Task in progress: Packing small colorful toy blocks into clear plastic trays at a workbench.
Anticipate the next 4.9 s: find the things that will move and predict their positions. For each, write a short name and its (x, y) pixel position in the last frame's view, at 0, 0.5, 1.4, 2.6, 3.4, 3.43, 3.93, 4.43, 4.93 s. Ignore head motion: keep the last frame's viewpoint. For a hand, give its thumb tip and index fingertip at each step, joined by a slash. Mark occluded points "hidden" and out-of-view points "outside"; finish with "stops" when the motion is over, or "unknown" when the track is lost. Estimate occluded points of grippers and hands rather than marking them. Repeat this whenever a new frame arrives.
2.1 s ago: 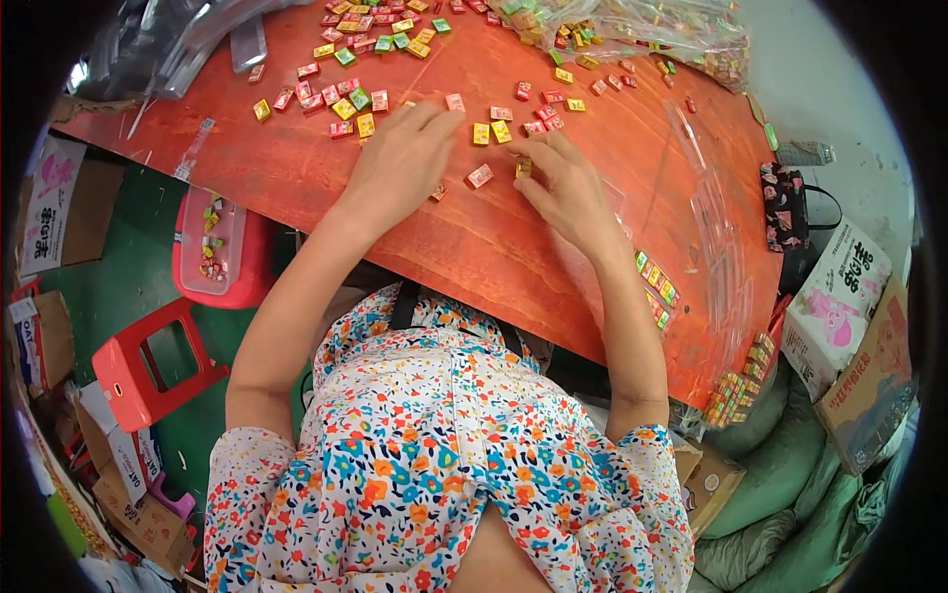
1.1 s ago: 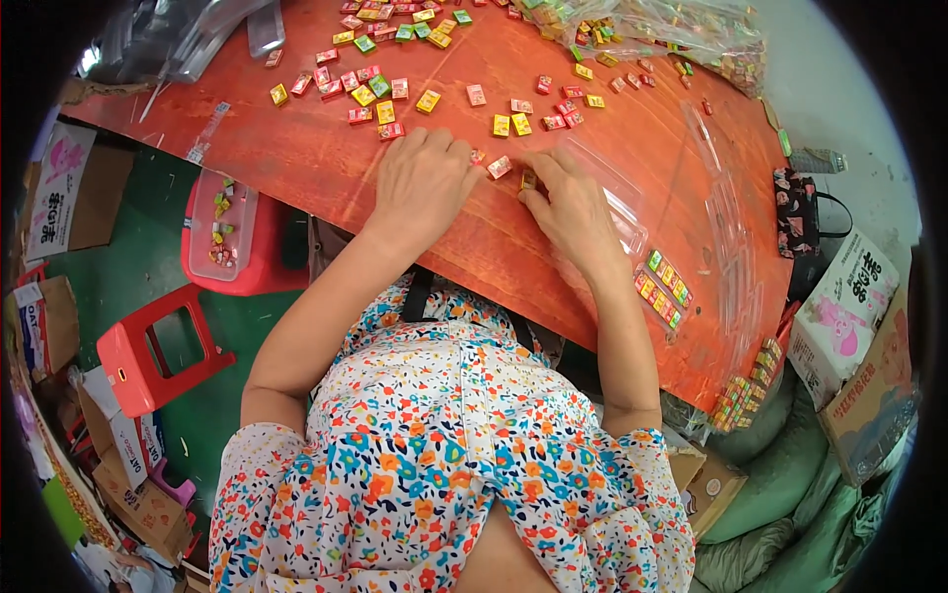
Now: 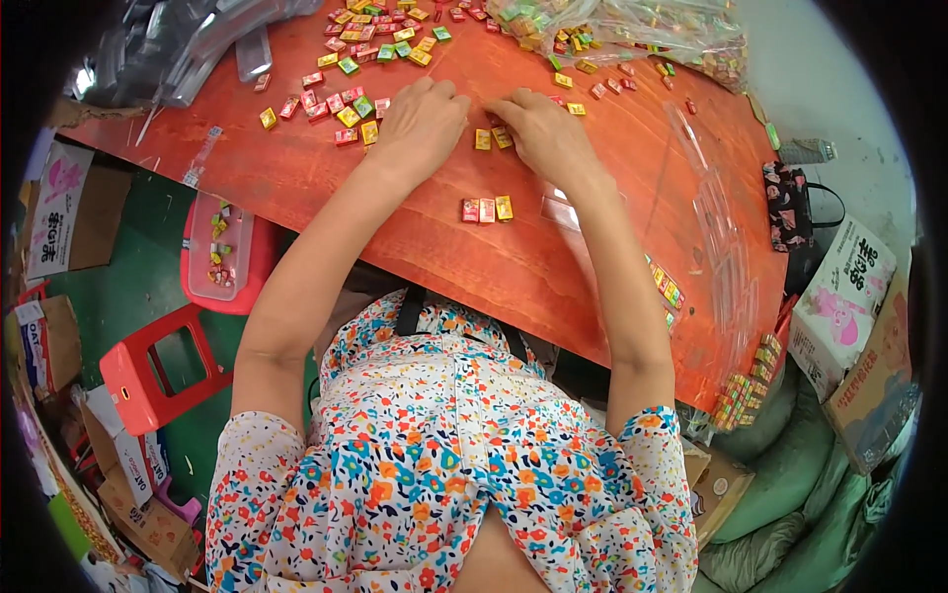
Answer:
yellow toy block: (504, 208) (504, 208) (504, 208) (480, 208) (594, 183) stops
pink toy block: (487, 211) (487, 211) (487, 211) (465, 212) (582, 179) stops
red toy block: (470, 211) (470, 211) (470, 211) (449, 214) (566, 174) (566, 172) (570, 173) hidden hidden
pink toy block: (456, 159) (454, 211) (428, 219) (432, 210) hidden hidden hidden hidden hidden
pink toy block: (496, 119) (524, 201) (494, 208) (495, 207) (601, 188) (601, 187) (599, 190) hidden hidden
yellow toy block: (483, 139) (483, 139) (482, 140) (416, 217) hidden hidden hidden hidden hidden
yellow toy block: (502, 136) (502, 136) (502, 136) (510, 207) hidden hidden hidden hidden hidden
left hand: (459, 116)/(453, 106) (456, 225)/(460, 196) (474, 148)/(470, 127) (417, 233)/(414, 204) (558, 185)/(553, 165) (562, 182)/(557, 163) (551, 217)/(572, 147) (552, 244)/(577, 160) (561, 240)/(586, 158)
right hand: (506, 122)/(494, 103) (523, 215)/(527, 186) (527, 148)/(524, 122) (509, 223)/(504, 188) (594, 198)/(598, 173) (597, 197)/(602, 173) (600, 204)/(612, 170) (577, 223)/(592, 178) (605, 205)/(609, 185)

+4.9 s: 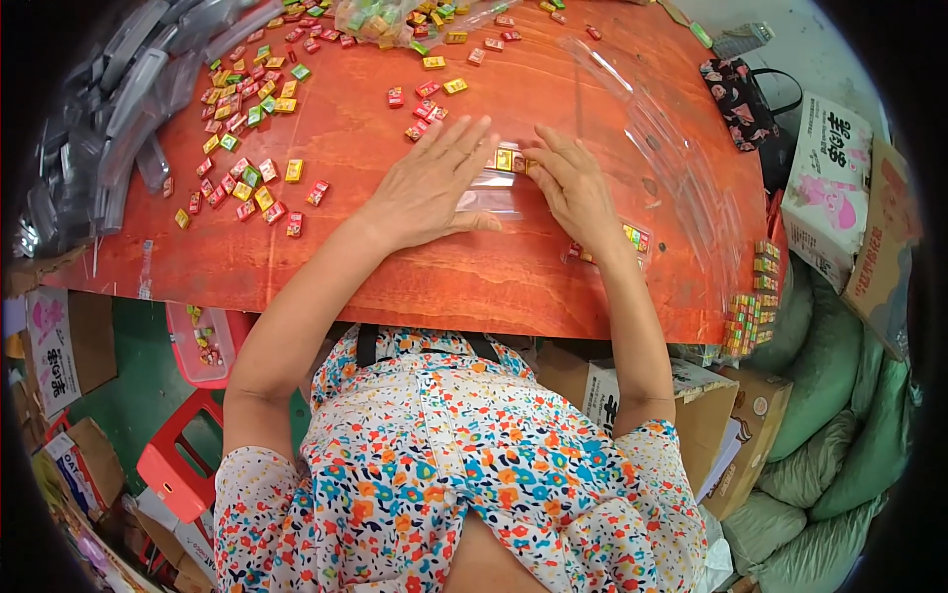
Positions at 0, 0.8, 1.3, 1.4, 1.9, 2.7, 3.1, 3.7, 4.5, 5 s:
left hand: (491, 225)/(487, 131) (485, 219)/(484, 140) (490, 222)/(487, 141) (498, 229)/(501, 145) (501, 240)/(504, 160) (502, 243)/(504, 159) (506, 246)/(507, 160) (506, 246)/(510, 161) (503, 243)/(500, 154) (501, 234)/(492, 138)
right hand: (527, 171)/(526, 148) (526, 164)/(526, 151) (546, 161)/(545, 147) (549, 162)/(549, 149) (541, 169)/(539, 154) (523, 164)/(527, 154) (532, 150)/(537, 144) (521, 40)/(531, 36) (524, 174)/(522, 159) (510, 191)/(504, 148)

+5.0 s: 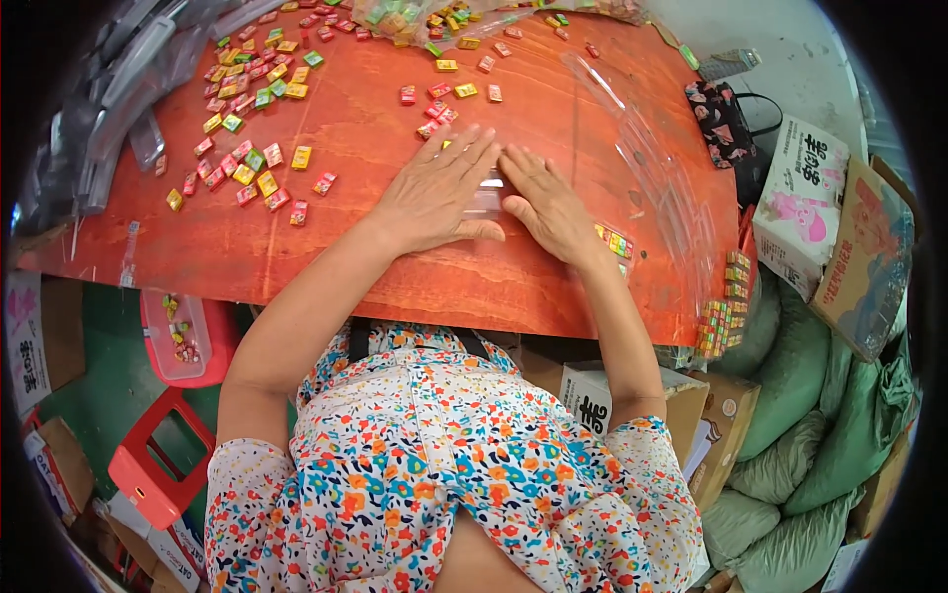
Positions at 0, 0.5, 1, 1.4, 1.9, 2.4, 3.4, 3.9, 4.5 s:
green toy block: (253, 160) (253, 160) (290, 191) (319, 184) stops
yellow toy block: hidden hidden hidden (339, 221) (339, 221) (339, 221) (325, 242) (337, 258) (336, 263)
yellow toy block: hidden hidden hidden (325, 207) (325, 207) (325, 207) (356, 237) (355, 250) (361, 255)
red toy block: hidden hidden hidden (351, 237) (351, 237) (331, 250) (351, 249) (361, 265) (348, 255)
left hand: (497, 236)/(495, 144) (428, 221)/(406, 139) (303, 225)/(274, 178) (328, 249)/(310, 215) (330, 251)/(315, 231) (335, 259)/(326, 238) (329, 252)/(320, 238) (346, 264)/(328, 247) (350, 274)/(332, 245)
right hand: (507, 195)/(504, 154) (458, 163)/(449, 122) (334, 236)/(301, 194) (402, 210)/(395, 178) (395, 240)/(392, 213) (389, 207)/(394, 183) (373, 238)/(361, 220) (370, 249)/(355, 233) (377, 254)/(360, 238)

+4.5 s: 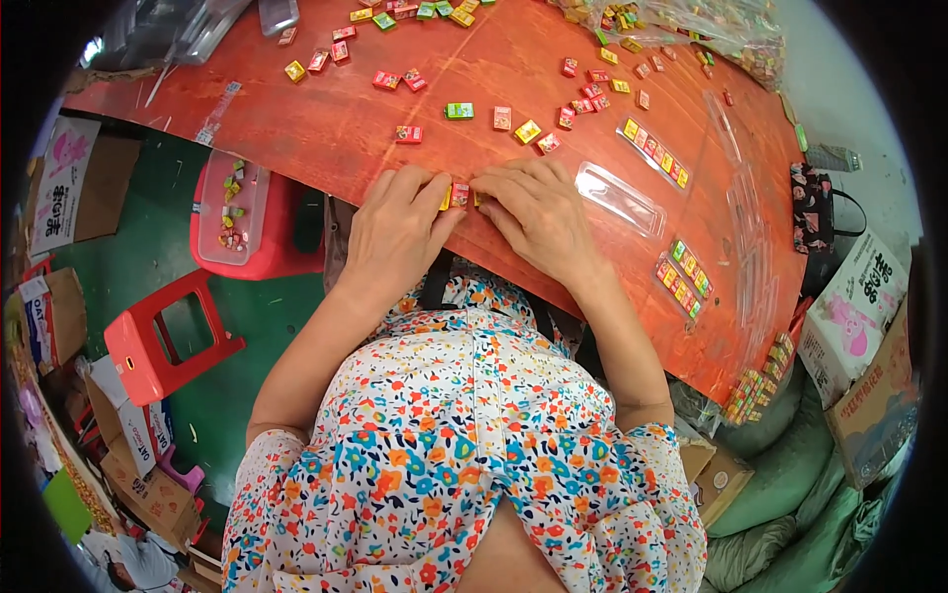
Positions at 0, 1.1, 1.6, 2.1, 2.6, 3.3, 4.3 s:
green toy block: (459, 110) (459, 110) (460, 112) (557, 158) (551, 183) hidden hidden
yellow toy block: (446, 197) (458, 181) (458, 181) (458, 181) (458, 181) (483, 185) hidden
yellow toy block: (477, 197) (494, 180) (494, 180) (494, 180) (494, 180) (512, 186) hidden
red toy block: (459, 194) (476, 182) (476, 182) (476, 182) (476, 182) (493, 185) hidden
pink toy block: (502, 117) (428, 181) (442, 182) (442, 182) (443, 182) hidden hidden
yellow toy block: (527, 132) (507, 182) (511, 181) (511, 181) (511, 181) (516, 187) hidden
left hand: (451, 214)/(446, 178) (428, 188)/(435, 152) (440, 200)/(443, 151) (504, 205)/(511, 161) (444, 213)/(438, 152) (476, 202)/(479, 170) (575, 269)/(621, 182)
right hand: (486, 204)/(477, 181) (510, 189)/(505, 163) (465, 112)/(453, 92) (556, 174)/(558, 144) (543, 197)/(551, 168) (528, 204)/(530, 174) (590, 244)/(627, 198)

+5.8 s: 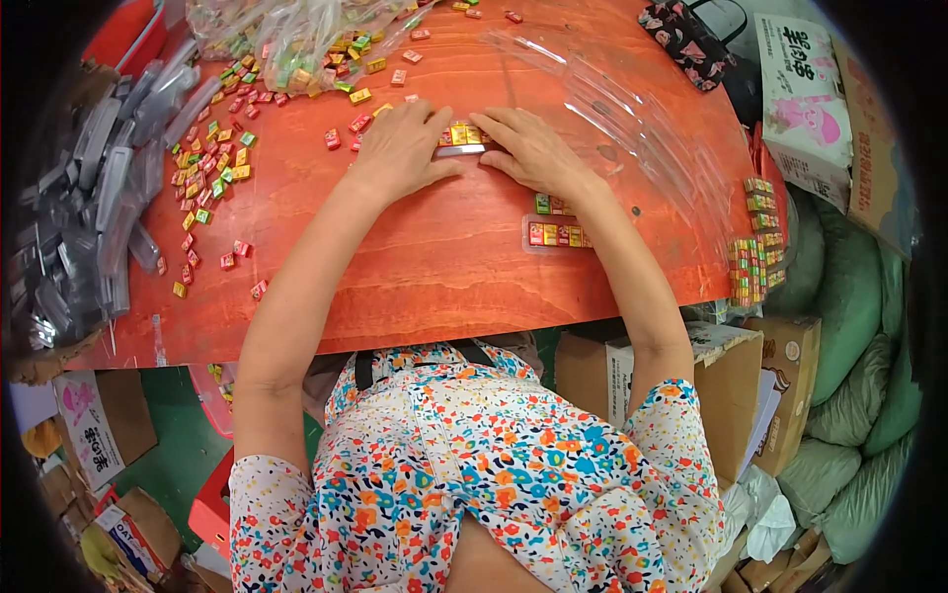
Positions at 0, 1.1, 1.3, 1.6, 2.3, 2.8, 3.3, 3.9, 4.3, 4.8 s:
clear plastic tray: (462, 144) (568, 203) (567, 202) (564, 199) (566, 234) (564, 242) (657, 285) (727, 304) (727, 284) (727, 274)
clear plastic tray: (462, 133) (577, 199) (575, 198) (572, 194) (576, 228) (577, 241) (669, 285) (732, 304) (731, 283) (730, 272)
clear tray filled with colorful blocks: (554, 203) (554, 203) (554, 203) (570, 209) (570, 244) (571, 251) (659, 292) (724, 304) (724, 285) (724, 274)
clear tray filled with colorful blocks: (563, 234) (563, 234) (563, 234) (563, 234) (565, 251) (566, 256) (653, 294) (720, 304) (720, 285) (721, 275)
left hand: (448, 155)/(441, 119) (541, 183)/(511, 166) (540, 184)/(512, 164) (542, 176)/(517, 155) (540, 194)/(523, 182) (529, 206)/(512, 205) (631, 233)/(623, 220) (677, 258)/(686, 220) (676, 249)/(685, 206) (650, 272)/(662, 224)
right hand: (484, 155)/(471, 114) (597, 188)/(598, 173) (597, 190)/(610, 171) (591, 186)/(608, 171) (593, 231)/(612, 214) (579, 243)/(590, 243) (661, 292)/(654, 283) (723, 329)/(716, 325) (723, 302)/(714, 296) (725, 315)/(707, 315)

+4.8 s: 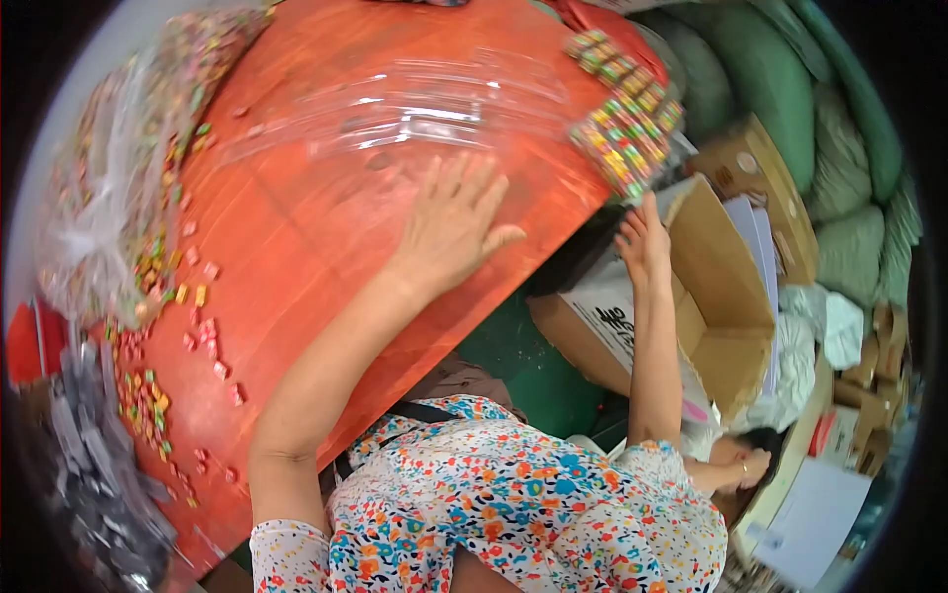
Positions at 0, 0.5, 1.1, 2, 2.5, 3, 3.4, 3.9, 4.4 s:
empty clear plastic tray: (400, 133) (400, 133) (350, 140) (291, 299) (290, 334) stops
empty clear plastic tray: hidden (272, 136) (257, 138) (260, 230) (248, 248) stops
clear plastic bag of toy blocks: (126, 178) (126, 178) (126, 178) (126, 178) (126, 178) (126, 178) (126, 178) (138, 192) (133, 203)
left hand: (515, 232)/(496, 174) (422, 338)/(394, 282) (268, 169)/(258, 132) (371, 319)/(332, 287) (308, 398)/(258, 381) unknown
right hand: (645, 197)/(630, 207) (378, 123)/(374, 84) (326, 138)/(330, 113) (289, 255)/(266, 225) (202, 295)/(186, 260) (148, 383)/(127, 360) (162, 379)/(147, 360) (168, 203)/(171, 195) (159, 249)/(174, 220)

